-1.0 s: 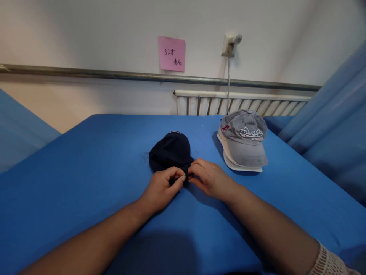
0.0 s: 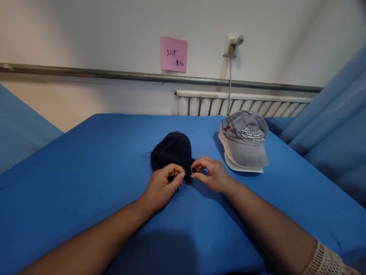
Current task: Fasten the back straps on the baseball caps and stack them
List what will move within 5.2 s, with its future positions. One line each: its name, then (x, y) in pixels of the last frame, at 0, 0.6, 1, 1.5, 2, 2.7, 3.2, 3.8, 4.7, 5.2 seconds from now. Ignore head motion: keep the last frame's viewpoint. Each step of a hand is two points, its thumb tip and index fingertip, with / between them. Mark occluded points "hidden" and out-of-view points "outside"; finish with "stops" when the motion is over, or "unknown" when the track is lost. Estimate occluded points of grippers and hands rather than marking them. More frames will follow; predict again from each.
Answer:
left hand: (185, 174)/(184, 176) (186, 174)/(186, 176) (187, 175)/(186, 177) (185, 172)/(185, 173) (188, 175)/(187, 176) (188, 176)/(187, 178) (188, 176)/(187, 179) (186, 174)/(186, 174) (190, 181)/(190, 174) (186, 181)/(185, 179)
right hand: (192, 175)/(191, 171) (193, 177)/(193, 171) (192, 179)/(192, 173) (191, 181)/(195, 174) (192, 168)/(196, 170) (192, 168)/(195, 170) (190, 170)/(194, 171) (190, 170)/(193, 171) (188, 174)/(192, 172) (192, 169)/(197, 166)

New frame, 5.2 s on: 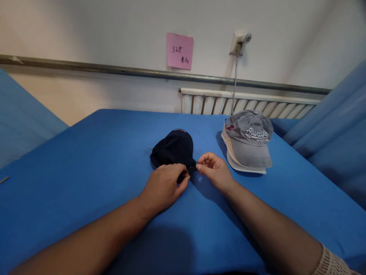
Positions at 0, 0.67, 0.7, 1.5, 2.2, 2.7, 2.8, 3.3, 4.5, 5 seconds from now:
left hand: (188, 178)/(187, 176) (182, 167)/(183, 163) (181, 166)/(183, 163) (186, 172)/(186, 168) (186, 171)/(184, 170) (186, 173)/(186, 168) (186, 173)/(186, 169) (184, 174)/(188, 172) (186, 186)/(186, 185) (181, 167)/(176, 171)
right hand: (194, 166)/(200, 164) (200, 157)/(204, 157) (200, 157)/(203, 157) (197, 158)/(200, 164) (191, 172)/(181, 165) (192, 170)/(186, 164) (192, 170)/(186, 165) (192, 170)/(187, 171) (198, 173)/(190, 175) (194, 175)/(189, 166)

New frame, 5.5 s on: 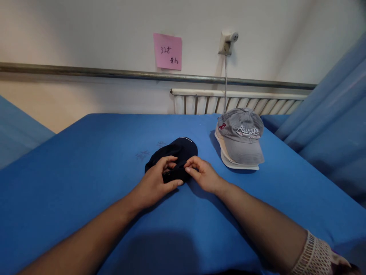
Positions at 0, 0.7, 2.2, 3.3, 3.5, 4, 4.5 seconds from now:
left hand: (181, 179)/(178, 161) (178, 174)/(178, 179) (175, 168)/(170, 179) (175, 175)/(169, 182) (178, 171)/(174, 177) (174, 168)/(175, 162) (177, 174)/(180, 168)
right hand: (186, 169)/(185, 169) (183, 177)/(182, 173) (188, 174)/(182, 176) (184, 181)/(176, 186) (185, 179)/(179, 184) (190, 171)/(184, 170) (188, 170)/(184, 169)

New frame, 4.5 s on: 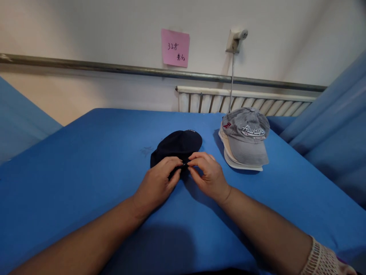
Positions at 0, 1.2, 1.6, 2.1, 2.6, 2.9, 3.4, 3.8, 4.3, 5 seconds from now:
left hand: (180, 170)/(184, 165) (185, 173)/(182, 166) (184, 172)/(183, 164) (186, 176)/(186, 165) (181, 169)/(184, 165) (183, 166)/(183, 163) (183, 167)/(183, 163) (183, 172)/(186, 164) (180, 168)/(178, 162) (180, 168)/(179, 163)
right hand: (192, 167)/(188, 166) (191, 167)/(191, 169) (188, 169)/(188, 170) (188, 171)/(188, 173) (188, 168)/(186, 168) (190, 167)/(190, 167) (187, 172)/(187, 176) (188, 171)/(188, 173) (190, 170)/(190, 172) (191, 169)/(189, 166)

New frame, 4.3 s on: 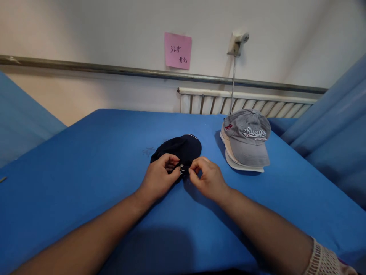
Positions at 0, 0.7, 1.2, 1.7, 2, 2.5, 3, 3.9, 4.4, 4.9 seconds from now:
left hand: (182, 168)/(180, 162) (181, 168)/(181, 163) (182, 166)/(179, 160) (184, 169)/(181, 161) (182, 169)/(181, 161) (177, 174)/(180, 163) (182, 175)/(183, 168) (166, 171)/(172, 171) (165, 172)/(172, 172) (178, 174)/(183, 169)
right hand: (192, 170)/(191, 172) (193, 169)/(191, 166) (190, 169)/(188, 164) (190, 166)/(188, 163) (191, 166)/(189, 165) (187, 178)/(186, 175) (186, 178)/(185, 172) (195, 170)/(191, 169) (194, 174)/(189, 173) (190, 171)/(188, 170)

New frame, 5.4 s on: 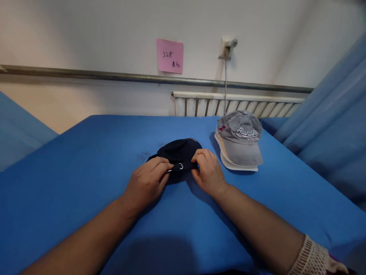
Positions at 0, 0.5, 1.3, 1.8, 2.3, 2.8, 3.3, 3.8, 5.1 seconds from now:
dark navy baseball cap: (176, 157) (174, 156) (179, 159) (179, 168) (183, 171) (181, 170) (180, 176) (180, 176) (175, 181)
left hand: (168, 170)/(173, 169) (167, 173)/(170, 175) (170, 164)/(169, 162) (172, 166)/(171, 168) (173, 173)/(177, 167) (162, 164)/(166, 159) (177, 175)/(181, 166) (169, 168)/(174, 167) (165, 159)/(168, 156)
right hand: (197, 168)/(192, 164) (198, 166)/(194, 163) (186, 175)/(183, 175) (185, 172)/(186, 172) (199, 161)/(195, 164) (199, 166)/(195, 167) (195, 169)/(192, 171) (198, 169)/(194, 171) (185, 186)/(185, 186)

